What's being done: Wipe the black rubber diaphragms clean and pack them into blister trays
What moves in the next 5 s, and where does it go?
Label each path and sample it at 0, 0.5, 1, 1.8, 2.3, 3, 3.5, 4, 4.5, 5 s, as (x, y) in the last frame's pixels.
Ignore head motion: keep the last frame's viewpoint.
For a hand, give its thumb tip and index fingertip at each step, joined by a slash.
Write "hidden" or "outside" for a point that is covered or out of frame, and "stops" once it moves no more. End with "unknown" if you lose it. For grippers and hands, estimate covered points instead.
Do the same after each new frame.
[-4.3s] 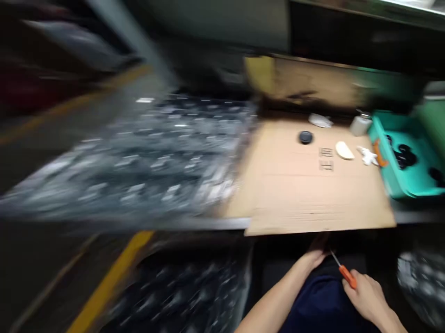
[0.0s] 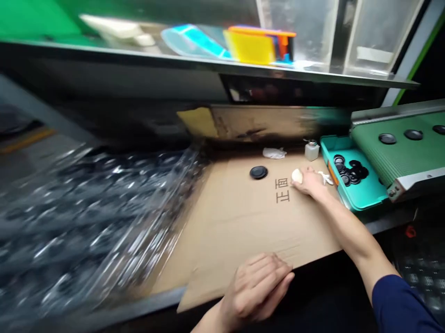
black rubber diaphragm: (387, 139) (394, 142) (316, 166) (264, 180) (272, 182) (274, 182) (284, 182) (277, 182) (270, 181) (274, 181)
cream half-round sponge: (297, 176) hidden hidden (286, 177) stops
small twisted white cloth: (325, 178) (325, 178) (325, 178) (297, 172) (283, 180) (280, 178) (307, 151) (314, 136) (275, 179) (281, 175)
left hand: (287, 273)/(301, 269) (394, 138)/(381, 134) (315, 166)/(310, 161) (268, 173)/(273, 173) (273, 175)/(283, 175) (277, 174)/(284, 179) (285, 173)/(295, 177) (281, 172)/(292, 175) (272, 174)/(281, 174) (274, 174)/(283, 175)

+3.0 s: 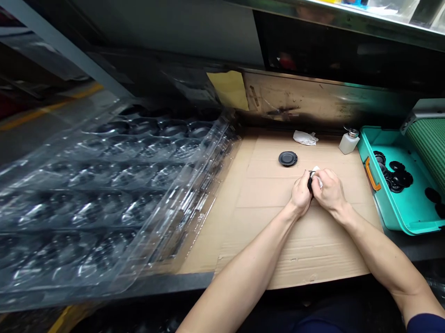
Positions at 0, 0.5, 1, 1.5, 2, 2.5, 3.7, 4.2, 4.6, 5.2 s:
black rubber diaphragm: (311, 182) (321, 183) (313, 181) (305, 177) (309, 179) (311, 180) (301, 174) (300, 174) (298, 173) (302, 177)
cream half-round sponge: (324, 176) (324, 176) (324, 176) (324, 176) (324, 176) (324, 176) (324, 176) (324, 176) (322, 168) (309, 167)
small twisted white cloth: (316, 175) (351, 148) (360, 128) (311, 177) (317, 172) (317, 171) (345, 170) (347, 170) (352, 181) (352, 181)
left hand: (311, 169)/(317, 176) (319, 169)/(329, 174) (314, 166)/(326, 172) (303, 165)/(313, 168) (305, 167)/(315, 170) (306, 166)/(316, 171) (293, 166)/(308, 164) (295, 165)/(310, 163) (292, 165)/(302, 160) (301, 166)/(314, 165)
right hand: (316, 178)/(312, 180) (351, 145)/(346, 147) (361, 131)/(358, 131) (311, 173)/(310, 175) (313, 174)/(310, 175) (315, 177)/(313, 179) (344, 168)/(343, 169) (344, 167)/(344, 166) (320, 176)/(319, 167) (304, 182)/(302, 172)

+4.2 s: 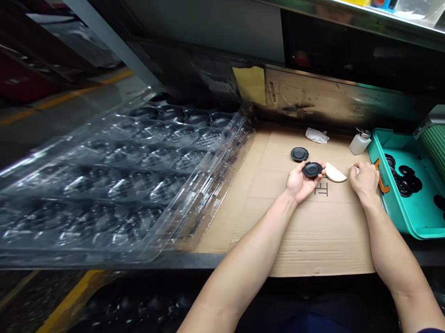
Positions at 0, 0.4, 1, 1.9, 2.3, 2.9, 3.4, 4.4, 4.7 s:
black rubber diaphragm: (312, 169) (309, 168) (313, 172) (311, 171) (307, 168) (307, 173) (321, 187) (322, 193) (322, 193)
cream half-round sponge: (335, 173) (334, 165) (322, 163) (325, 170) (341, 169) (335, 174) stops
small twisted white cloth: (357, 170) (361, 181) (361, 181) (361, 181) (361, 181) (348, 168) (325, 178) stops
left hand: (306, 161)/(321, 160) (304, 161)/(314, 157) (312, 163)/(324, 162) (308, 162)/(321, 162) (301, 157)/(312, 157) (295, 156)/(318, 168) (318, 162)/(327, 185) (324, 166)/(325, 188) (324, 166)/(325, 189)
right hand: (353, 167)/(353, 166) (329, 174)/(329, 165) (314, 179)/(313, 169) (317, 179)/(318, 168) (327, 174)/(329, 166) (350, 169)/(348, 169) (324, 179)/(322, 182) (325, 182)/(326, 188) (326, 182)/(327, 188)

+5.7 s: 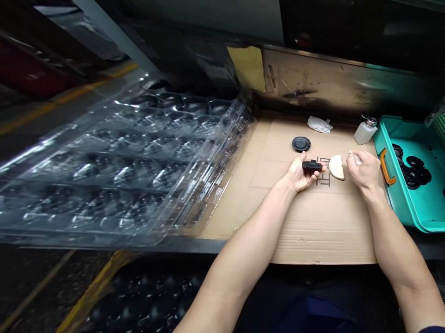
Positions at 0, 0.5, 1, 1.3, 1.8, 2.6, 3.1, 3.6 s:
black rubber diaphragm: (301, 143) (301, 143) (301, 143) (301, 143) (301, 143) (305, 148) (309, 153) (326, 296)
black rubber diaphragm: (312, 166) (316, 163) (320, 160) (321, 160) (297, 146) (302, 145) (310, 150) (329, 293)
small twisted white cloth: (355, 158) (362, 157) (367, 170) stops
left hand: (305, 152)/(324, 161) (311, 147)/(324, 156) (334, 165)/(313, 135) (336, 167)/(311, 134) (298, 135)/(298, 142) (312, 141)/(301, 140) (324, 158)/(312, 150) (337, 320)/(336, 293)
right hand: (351, 154)/(348, 155) (360, 156)/(358, 155) (340, 161)/(343, 154) (330, 167)/(337, 158) (329, 168)/(336, 160) (328, 170)/(335, 164) (334, 187)/(338, 177) outside

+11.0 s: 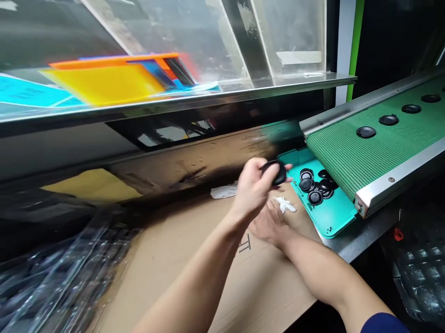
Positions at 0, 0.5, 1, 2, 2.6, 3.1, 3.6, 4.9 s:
black rubber diaphragm: (274, 172) (228, 225) (228, 220) (227, 225) (228, 224) (226, 226) (216, 230) (225, 238)
cream half-round sponge: (239, 217) (233, 215) (217, 228) (228, 221) (234, 214) (236, 214) (250, 212) hidden
small twisted white cloth: (284, 204) (284, 204) (284, 204) (284, 204) (284, 204) (284, 204) (284, 204) (236, 224)
left hand: (263, 172)/(261, 169) (219, 217)/(233, 209) (222, 218)/(236, 205) (223, 218)/(233, 210) (224, 218)/(234, 212) (223, 217)/(232, 214) (204, 220)/(220, 211) (219, 215)/(241, 226)
right hand: (251, 217)/(253, 209) (237, 220)/(239, 205) (227, 228)/(225, 216) (230, 227)/(234, 210) (239, 217)/(244, 205) (240, 221)/(244, 208) (254, 212)/(257, 205) (238, 224)/(238, 224)

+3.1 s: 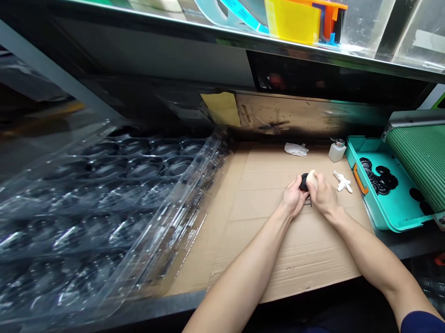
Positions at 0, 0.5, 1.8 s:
black rubber diaphragm: (305, 182) (296, 182) (305, 191)
cream half-round sponge: (311, 177) (320, 179) hidden
small twisted white cloth: (343, 182) (343, 182) (311, 184)
left hand: (301, 174)/(308, 175) (288, 170)/(300, 168) (303, 171)/(313, 188)
right hand: (309, 183)/(312, 174) (319, 181)/(321, 176) (312, 185)/(309, 185)

